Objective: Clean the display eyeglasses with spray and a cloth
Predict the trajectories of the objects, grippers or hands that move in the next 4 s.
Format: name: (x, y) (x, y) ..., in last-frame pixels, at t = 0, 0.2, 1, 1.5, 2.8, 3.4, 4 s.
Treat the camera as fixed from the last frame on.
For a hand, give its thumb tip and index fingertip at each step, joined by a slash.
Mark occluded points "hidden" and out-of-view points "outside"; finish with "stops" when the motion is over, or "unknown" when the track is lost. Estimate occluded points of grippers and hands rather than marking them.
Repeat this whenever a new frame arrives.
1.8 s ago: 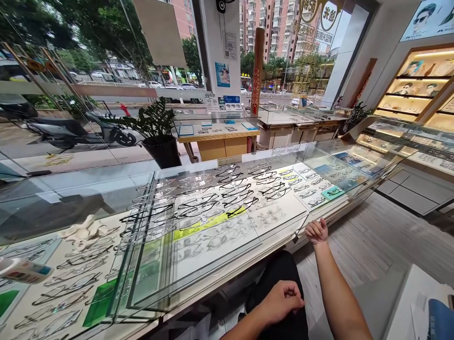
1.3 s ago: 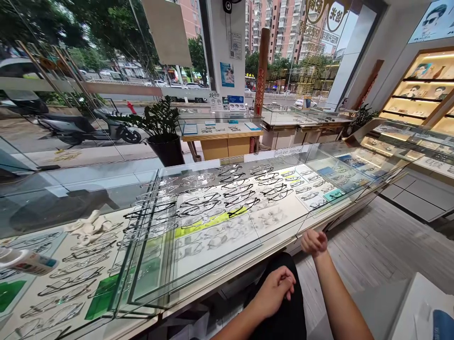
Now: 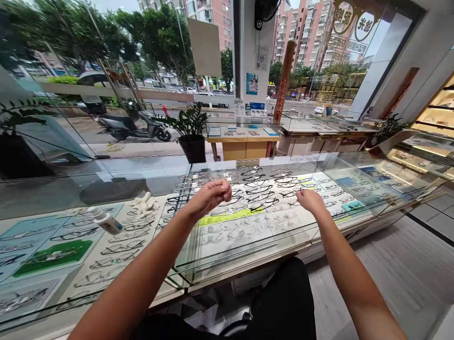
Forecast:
black-framed eyeglasses: (297, 197) (305, 203) (224, 182) (224, 185) (224, 189) (230, 180) (228, 181)
left hand: (230, 187)/(222, 194) (216, 189)/(211, 190) (214, 180)/(213, 188) (222, 186)/(219, 189) (191, 176)/(193, 177) (217, 188)/(219, 180) (226, 192)/(227, 191)
right hand: (297, 192)/(299, 203) (301, 191)/(305, 204) (228, 178)/(222, 181) (225, 180)/(230, 180) (225, 184)/(229, 189) (235, 173)/(235, 176) (234, 175)/(235, 179)

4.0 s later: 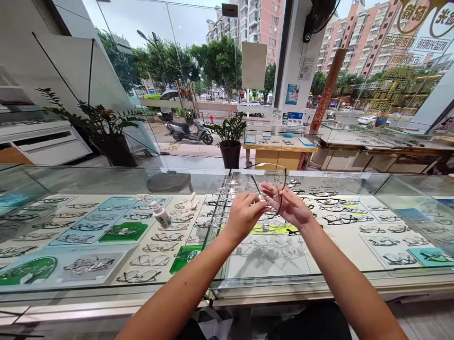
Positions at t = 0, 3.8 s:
black-framed eyeglasses: (270, 194) (284, 183)
right hand: (282, 191)/(280, 194) (293, 187)/(291, 186)

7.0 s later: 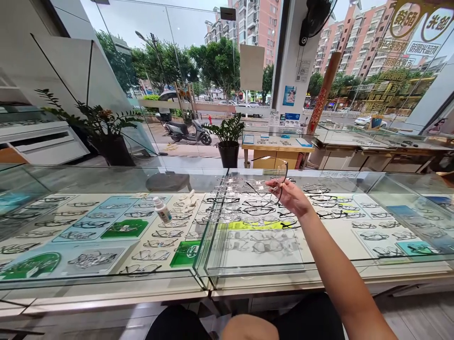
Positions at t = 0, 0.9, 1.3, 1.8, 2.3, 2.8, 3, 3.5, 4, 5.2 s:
black-framed eyeglasses: (274, 184) (278, 182) (279, 183) (281, 181) (263, 183) (254, 189) (255, 188) (266, 184) (272, 182) (272, 181)
small white spray bottle: (162, 211) (162, 211) (159, 208) (210, 185) (236, 185) (239, 188) (240, 188) (239, 187) (162, 182) (166, 186)
right hand: (282, 184)/(279, 184) (283, 185)/(282, 184) (284, 185)/(284, 185) (286, 177)/(284, 177) (265, 183)/(265, 186) (255, 193)/(256, 197) (257, 190)/(259, 194) (268, 182)/(268, 185) (274, 180)/(273, 182) (275, 180)/(275, 183)

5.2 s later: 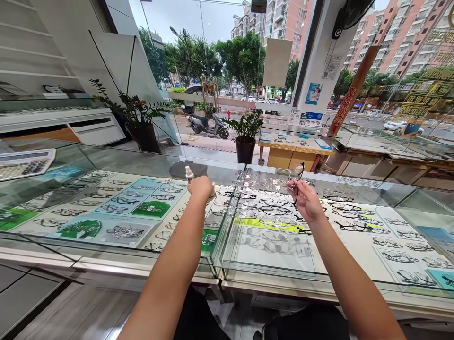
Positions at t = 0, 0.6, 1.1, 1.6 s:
black-framed eyeglasses: (294, 183) (299, 174) (304, 142) (301, 142)
beige cleaning cloth: (211, 192) (232, 164) (276, 163) (285, 161)
left hand: (215, 185)/(210, 186) (227, 143)/(229, 144) (284, 137)/(274, 143) (290, 149)/(282, 153)
right hand: (298, 183)/(297, 185) (304, 171)/(301, 174) (307, 140)/(304, 146) (302, 140)/(298, 145)

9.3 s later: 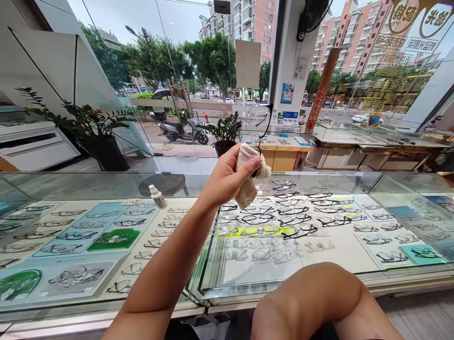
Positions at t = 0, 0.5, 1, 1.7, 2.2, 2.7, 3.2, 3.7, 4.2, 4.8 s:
black-framed eyeglasses: (260, 137) (251, 134) (260, 139) (270, 147) (271, 155) (258, 168) (254, 163) (257, 167) stops
left hand: (264, 159)/(255, 160) (259, 157)/(251, 161) (264, 160)/(256, 163) (270, 162)/(270, 158) (257, 152)/(254, 171) (253, 149)/(254, 163) (249, 152)/(247, 154) (260, 168)/(254, 154) (248, 147)/(247, 159) (252, 147)/(249, 156)

